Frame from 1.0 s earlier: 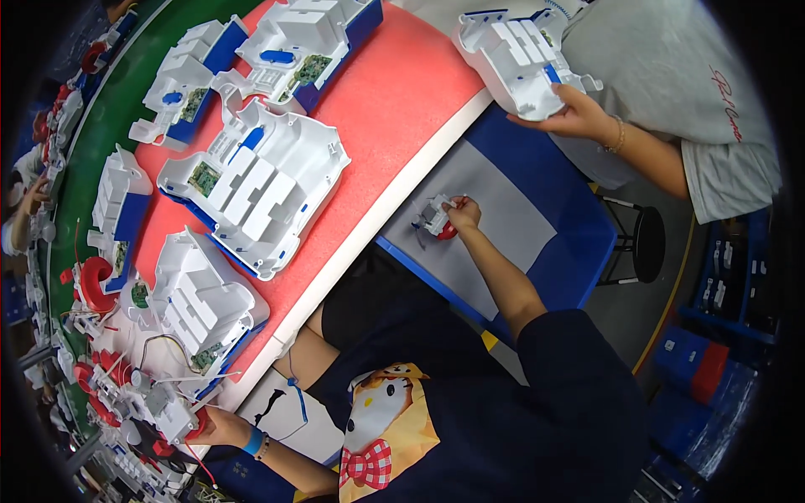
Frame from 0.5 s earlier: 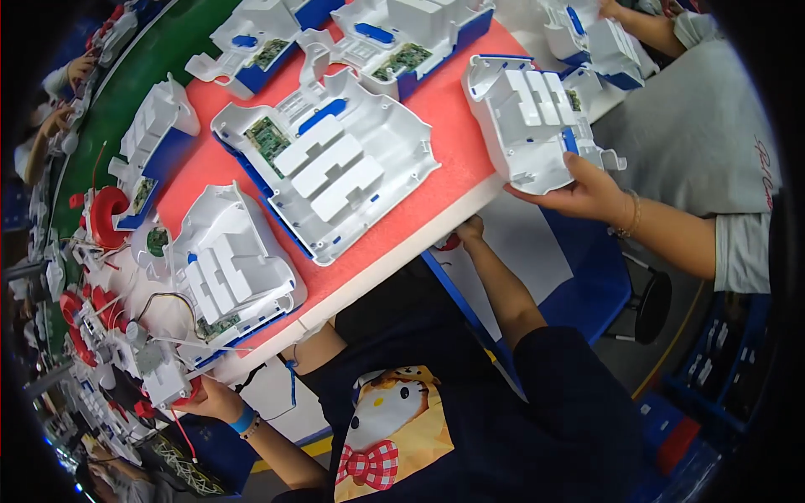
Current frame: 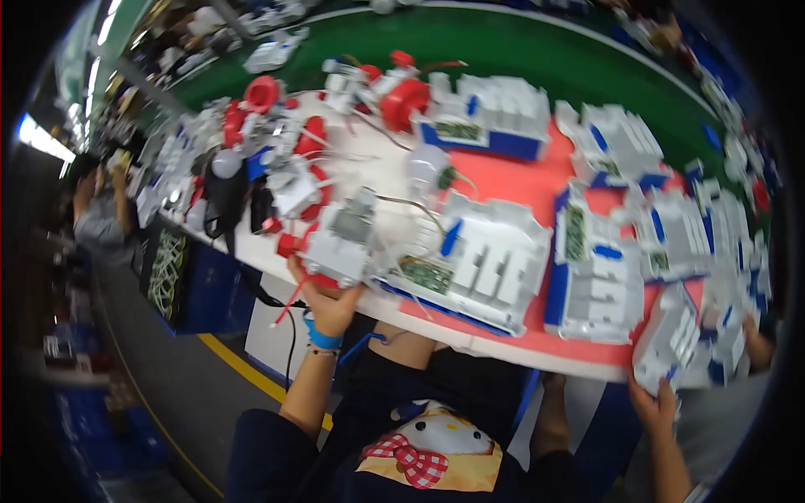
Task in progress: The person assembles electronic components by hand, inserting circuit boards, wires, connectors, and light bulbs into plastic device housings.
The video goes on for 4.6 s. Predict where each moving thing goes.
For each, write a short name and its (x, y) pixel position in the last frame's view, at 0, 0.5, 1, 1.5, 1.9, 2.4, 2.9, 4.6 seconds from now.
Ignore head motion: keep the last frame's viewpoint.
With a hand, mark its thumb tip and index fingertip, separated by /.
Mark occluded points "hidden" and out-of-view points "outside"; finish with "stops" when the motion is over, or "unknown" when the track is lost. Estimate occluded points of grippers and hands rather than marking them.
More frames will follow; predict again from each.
red and white motor assembly with wires: (398, 96) (398, 96) (398, 96) (398, 96) (398, 96) (398, 96) (421, 111) (402, 43)
red and white gearbox assembly with motor: (337, 245) (344, 250) (346, 245) (345, 243) (385, 247) (373, 240) (374, 248) (368, 250)
left hand: (354, 283)/(290, 255) (369, 287)/(301, 245) (369, 283)/(303, 245) (370, 281)/(304, 241) (393, 281)/(337, 235) (392, 274)/(335, 228) (393, 283)/(338, 234) (387, 282)/(331, 234)
right hand: (661, 407)/(654, 396) (674, 366)/(650, 358) (683, 358)/(634, 371) (619, 382)/(591, 390) (568, 413)/(566, 394) (386, 88)/(386, 49) (405, 111)/(420, 84) (394, 33)/(424, 22)

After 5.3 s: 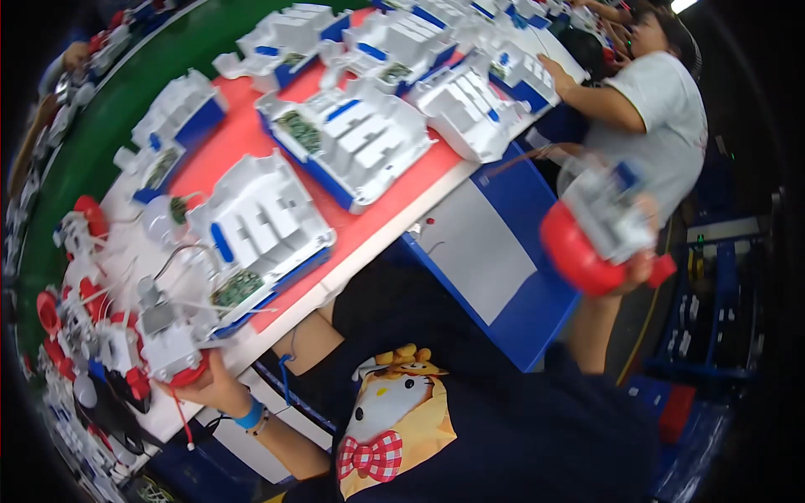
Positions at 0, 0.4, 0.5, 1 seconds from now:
red and white motor assembly with wires: (600, 229) (477, 237) (468, 230) hidden
red and white gearbox assembly with motor: (171, 347) (156, 357) (154, 361) (147, 404)
left hand: (208, 342)/(153, 365) (185, 354)/(152, 367) (183, 357)/(149, 371) (185, 373)/(146, 390)
right hand: (637, 251)/(633, 200) (490, 229)/(499, 227) (475, 223)/(485, 221) (453, 205)/(462, 204)

